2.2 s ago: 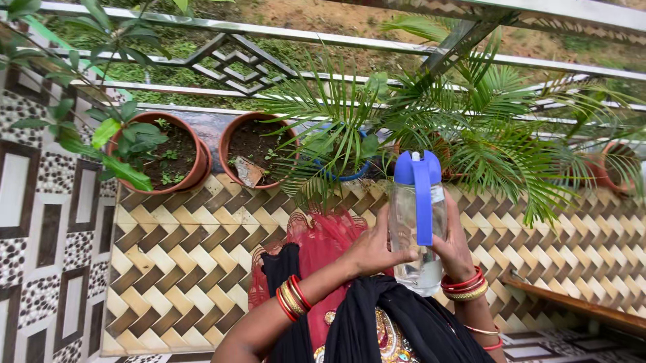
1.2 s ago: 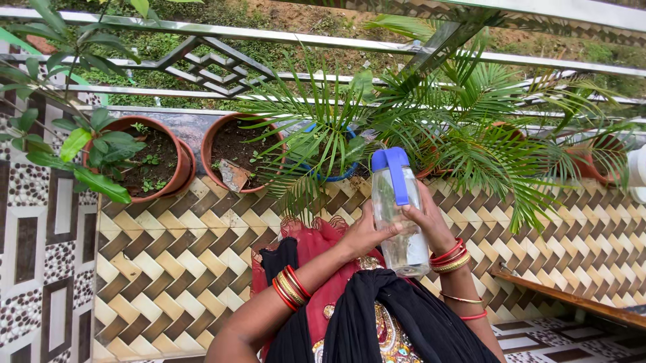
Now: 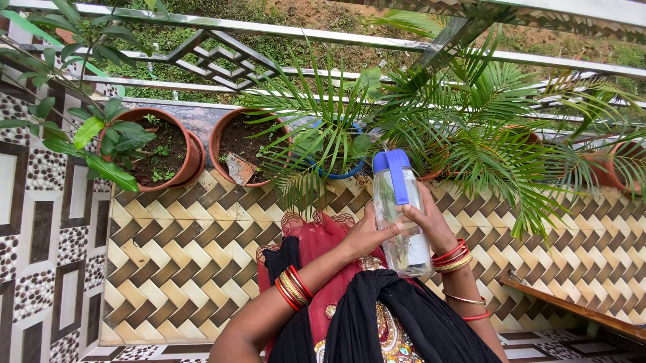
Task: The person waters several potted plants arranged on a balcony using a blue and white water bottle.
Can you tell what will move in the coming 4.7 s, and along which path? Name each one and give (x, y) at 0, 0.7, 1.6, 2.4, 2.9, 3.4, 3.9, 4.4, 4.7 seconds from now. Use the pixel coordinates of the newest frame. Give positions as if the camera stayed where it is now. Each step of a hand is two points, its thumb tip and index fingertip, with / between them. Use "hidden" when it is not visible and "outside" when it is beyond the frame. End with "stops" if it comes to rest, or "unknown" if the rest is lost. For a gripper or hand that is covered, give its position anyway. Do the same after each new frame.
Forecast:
clear water bottle with blue lid and handle: (401, 212) (388, 214) (368, 198) (355, 202) (359, 203) (356, 195) (358, 194) (355, 195) (363, 190)
left hand: (400, 225)/(385, 200) (391, 241)/(369, 197) (383, 247)/(337, 184) (380, 240)/(320, 200) (370, 226)/(331, 196) (363, 212)/(330, 188) (361, 210)/(331, 189) (358, 210)/(332, 190) (378, 226)/(333, 182)
right hand: (405, 206)/(409, 178) (394, 219)/(404, 182) (372, 232)/(384, 164) (384, 240)/(369, 171) (372, 214)/(363, 171) (366, 200)/(362, 165) (366, 199)/(362, 165) (365, 199)/(362, 164) (380, 218)/(379, 160)

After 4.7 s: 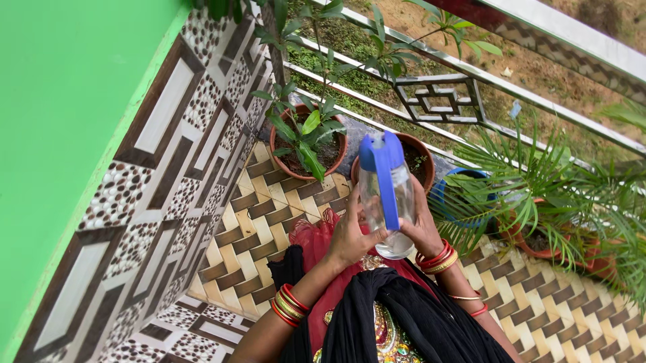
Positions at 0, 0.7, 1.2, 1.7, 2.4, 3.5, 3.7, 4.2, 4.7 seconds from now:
clear water bottle with blue lid and handle: (385, 194) (421, 230) (419, 241) (416, 251) (419, 253) (404, 249) (410, 248) (463, 280) (463, 288)
left hand: (391, 231)/(358, 181) (409, 265)/(397, 206) (404, 268)/(404, 225) (404, 260)/(402, 237) (412, 262)/(403, 232) (394, 253)/(388, 234) (404, 259)/(398, 225) (446, 309)/(451, 245) (449, 315)/(453, 255)
right hand: (394, 223)/(407, 171) (424, 262)/(445, 221) (421, 270)/(452, 238) (418, 268)/(446, 244) (424, 267)/(444, 241) (409, 259)/(428, 236) (415, 263)/(435, 235) (456, 315)/(487, 280) (453, 320)/(492, 286)

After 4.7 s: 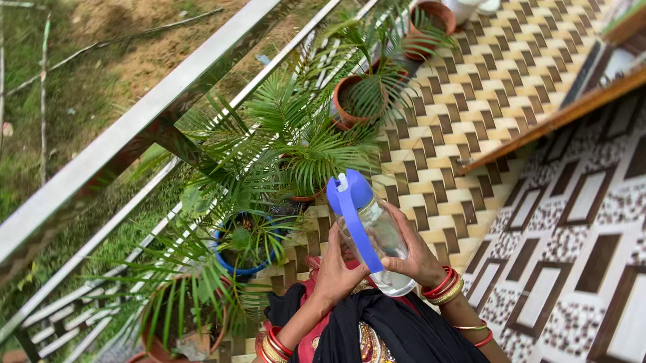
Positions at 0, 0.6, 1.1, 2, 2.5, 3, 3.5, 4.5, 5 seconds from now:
clear water bottle with blue lid and handle: (368, 230) (355, 225) (354, 225) (354, 221) (350, 225) (348, 227) (372, 217) (404, 213) (413, 206)
left hand: (379, 262)/(344, 213) (360, 253)/(333, 219) (351, 244)/(333, 216) (349, 236)/(333, 215) (346, 240)/(331, 219) (344, 242)/(329, 221) (374, 251)/(341, 201) (412, 238)/(376, 201) (422, 225)/(380, 199)
right hand: (381, 266)/(384, 201) (367, 248)/(367, 193) (363, 235)/(365, 194) (359, 227)/(361, 192) (356, 230)/(359, 198) (353, 235)/(356, 199) (384, 249)/(393, 193) (420, 236)/(422, 187) (429, 219)/(417, 179)

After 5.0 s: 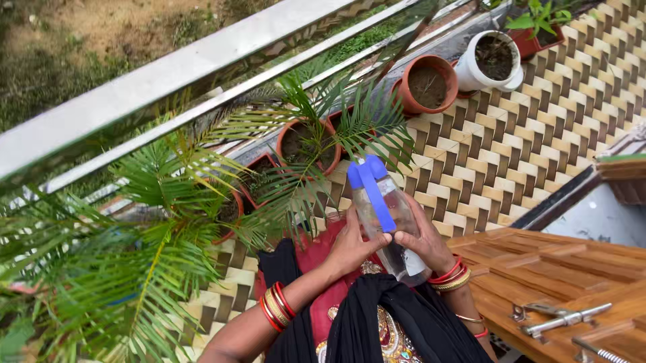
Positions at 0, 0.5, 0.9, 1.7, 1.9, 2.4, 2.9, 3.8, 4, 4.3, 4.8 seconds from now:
clear water bottle with blue lid and handle: (387, 219) (387, 213) (386, 216) (435, 212) (489, 226) (472, 255) (418, 250) (379, 264) (382, 262) (375, 263) (375, 264)
left hand: (388, 238)/(358, 201) (388, 229)/(362, 202) (382, 226)/(365, 207) (427, 256)/(404, 191) (469, 274)/(457, 204) (450, 284)/(452, 233) (387, 278)/(404, 235) (382, 304)/(368, 245) (387, 295)/(367, 242) (375, 292)/(360, 242) (377, 287)/(379, 259)
right hand: (397, 235)/(399, 194) (399, 226)/(396, 188) (394, 224)/(393, 190) (456, 251)/(451, 189) (499, 268)/(496, 211) (477, 289)/(484, 244) (419, 284)/(439, 246) (392, 305)/(399, 231) (392, 296)/(400, 225) (384, 290)/(387, 225) (385, 282)/(383, 226)

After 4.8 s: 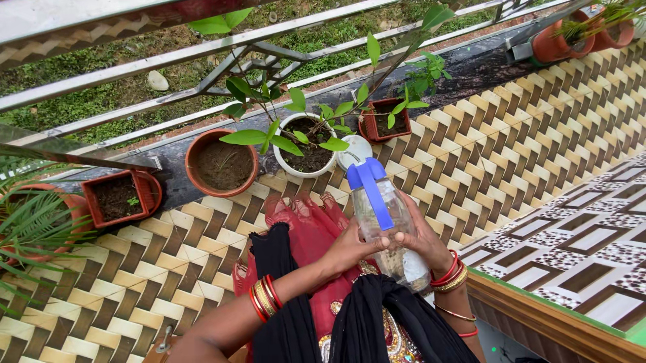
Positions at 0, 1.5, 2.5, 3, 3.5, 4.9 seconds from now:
clear water bottle with blue lid and handle: (387, 224) (436, 234) (447, 247) (440, 245) (476, 270) (458, 219)
left hand: (388, 243)/(389, 223) (430, 274)/(416, 209) (429, 274)/(436, 231) (421, 271)/(430, 224) (455, 295)/(470, 243) (453, 239)/(438, 199)
right hand: (399, 236)/(396, 192) (432, 273)/(450, 211) (459, 278)/(464, 234) (444, 281)/(461, 235) (471, 301)/(501, 261) (470, 236)/(475, 194)

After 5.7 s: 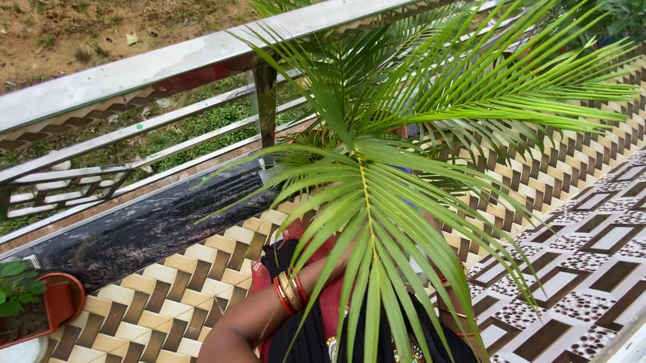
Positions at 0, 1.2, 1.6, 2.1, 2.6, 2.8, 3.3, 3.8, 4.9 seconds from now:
clear water bottle with blue lid and handle: (404, 227) hidden (394, 216) (415, 231) (437, 244) (438, 254) (406, 247) (333, 230) (320, 220)
left hand: (381, 242)/(368, 207) (389, 251)/(370, 207) (391, 263)/(372, 214) (409, 268)/(398, 212) (426, 278)/(417, 223) (429, 290)/(420, 231) (397, 293)/(386, 232) (338, 262)/(318, 223) (326, 234)/(309, 220)

